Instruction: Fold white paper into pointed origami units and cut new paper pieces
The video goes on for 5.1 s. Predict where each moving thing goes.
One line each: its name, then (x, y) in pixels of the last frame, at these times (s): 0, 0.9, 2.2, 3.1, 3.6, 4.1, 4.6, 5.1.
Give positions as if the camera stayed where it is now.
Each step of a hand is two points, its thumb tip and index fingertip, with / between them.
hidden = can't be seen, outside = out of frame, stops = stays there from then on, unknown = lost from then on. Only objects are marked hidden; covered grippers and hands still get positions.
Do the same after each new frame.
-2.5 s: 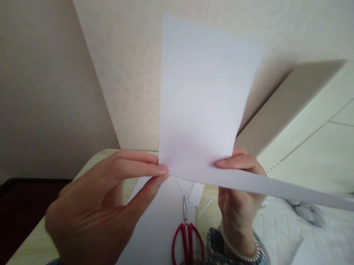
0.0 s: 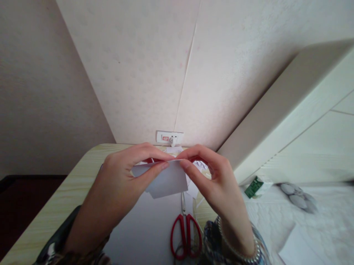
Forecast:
white paper piece with diagonal crease: (165, 175) (169, 169) (182, 172) (176, 172) (181, 172) (184, 173) (178, 174) (174, 177)
left hand: (172, 160)/(178, 163) (166, 158)/(168, 163) (153, 158)/(154, 158) (156, 159)/(155, 166) (164, 167)/(167, 177) (164, 168)/(171, 174) (165, 173)/(171, 174) (165, 169)/(170, 169)
right hand: (180, 158)/(176, 164) (189, 155)/(191, 163) (202, 161)/(205, 169) (199, 164)/(204, 170) (214, 151)/(216, 156) (208, 150)/(209, 153) (201, 156)/(204, 159) (190, 164)/(192, 167)

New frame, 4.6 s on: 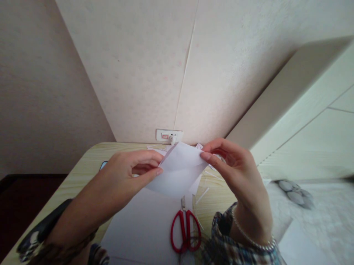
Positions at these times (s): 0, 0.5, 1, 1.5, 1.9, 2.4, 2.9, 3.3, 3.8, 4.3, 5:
white paper piece with diagonal crease: (177, 170) (174, 172) (171, 171) (169, 169) (169, 178) (167, 184) (163, 188) (155, 181) (159, 182) (155, 173) (165, 173)
left hand: (164, 169)/(171, 170) (164, 165)/(170, 165) (159, 160)/(162, 168) (153, 157)/(156, 168) (161, 164)/(167, 172) (158, 163)/(163, 175) (157, 168)/(160, 180) (149, 160)/(150, 168) (149, 161)/(150, 170) (141, 152)/(143, 160) (154, 165)/(155, 175)
right hand: (200, 152)/(203, 156) (189, 160)/(191, 163) (190, 157)/(200, 165) (190, 157)/(195, 162) (187, 158)/(191, 164) (186, 161)/(194, 169) (186, 157)/(191, 171) (183, 158)/(186, 162) (182, 158)/(188, 171) (179, 157)/(180, 169) (195, 151)/(192, 161)

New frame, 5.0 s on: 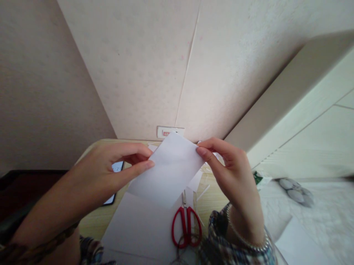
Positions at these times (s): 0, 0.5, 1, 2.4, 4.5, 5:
white paper piece with diagonal crease: (167, 169) (177, 168) (178, 169) (173, 123) (95, 71) (100, 75)
red-handled scissors: (186, 215) (186, 215) (186, 215) (186, 215) (209, 162) (194, 128)
left hand: (157, 161)/(157, 171) (163, 161)/(161, 175) (164, 165)/(165, 153) (165, 138)/(155, 124) (143, 123)/(125, 124) (135, 111)/(126, 120)
right hand: (198, 147)/(195, 157) (197, 144)/(196, 143) (188, 152)/(191, 162) (187, 151)/(192, 154) (210, 162)/(199, 151) (181, 136)/(185, 120)

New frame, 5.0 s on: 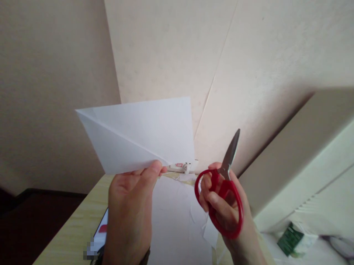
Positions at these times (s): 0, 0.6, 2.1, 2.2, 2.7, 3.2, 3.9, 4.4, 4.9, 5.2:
white paper piece with diagonal crease: (144, 134) (158, 143) (179, 152) stops
red-handled scissors: (222, 184) (209, 201) stops
left hand: (165, 161)/(158, 172) (174, 161)/(168, 164) (194, 172)/(189, 175) (194, 173)/(189, 174) (194, 172)/(191, 179) (193, 173)/(188, 177) (195, 171)/(192, 178) (196, 173)/(192, 179) (196, 173)/(192, 176) (196, 175)/(192, 181)
right hand: (207, 187)/(209, 167) (218, 205)/(190, 191) (205, 201)/(187, 195) (206, 201)/(187, 195) (205, 201)/(186, 194) (197, 197)/(187, 195) (191, 202)/(190, 193) unknown

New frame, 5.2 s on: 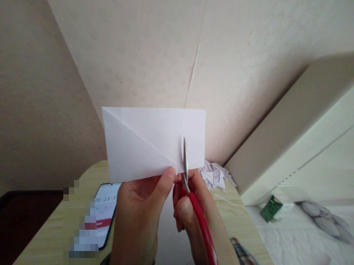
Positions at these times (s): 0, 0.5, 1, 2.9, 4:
white paper piece with diagonal crease: (155, 142) (157, 142) (157, 142) (163, 142) (157, 148)
red-handled scissors: (189, 197) (190, 197) (189, 197) (194, 197) (196, 197)
left hand: (176, 166)/(173, 173) (175, 163)/(171, 182) (175, 164)/(171, 178) (170, 166)/(157, 169) (146, 164)/(137, 157)
right hand: (174, 192)/(171, 186) (178, 190)/(174, 184) (179, 193)/(174, 185) (174, 192)/(179, 182) (187, 199)/(176, 187)

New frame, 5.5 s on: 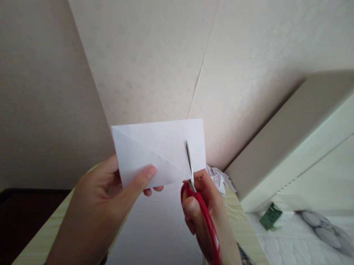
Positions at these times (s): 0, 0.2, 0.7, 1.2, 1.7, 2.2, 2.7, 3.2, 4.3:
white paper piece with diagonal crease: (160, 152) (160, 152) (169, 160) (168, 161) (169, 161) (170, 162) (172, 164) (173, 166) (169, 169)
red-handled scissors: (196, 197) (196, 197) (200, 197) (200, 197) (200, 198) (200, 199) (201, 201) stops
left hand: (156, 167)/(152, 172) (154, 168)/(152, 171) (157, 174)/(158, 174) (158, 175)/(159, 172) (158, 175)/(158, 172) (158, 175)/(158, 173) (158, 179)/(158, 179) (158, 180)/(160, 182) (163, 183)/(163, 181)
right hand: (183, 192)/(181, 188) (186, 195)/(180, 184) (191, 190)/(180, 178) unknown

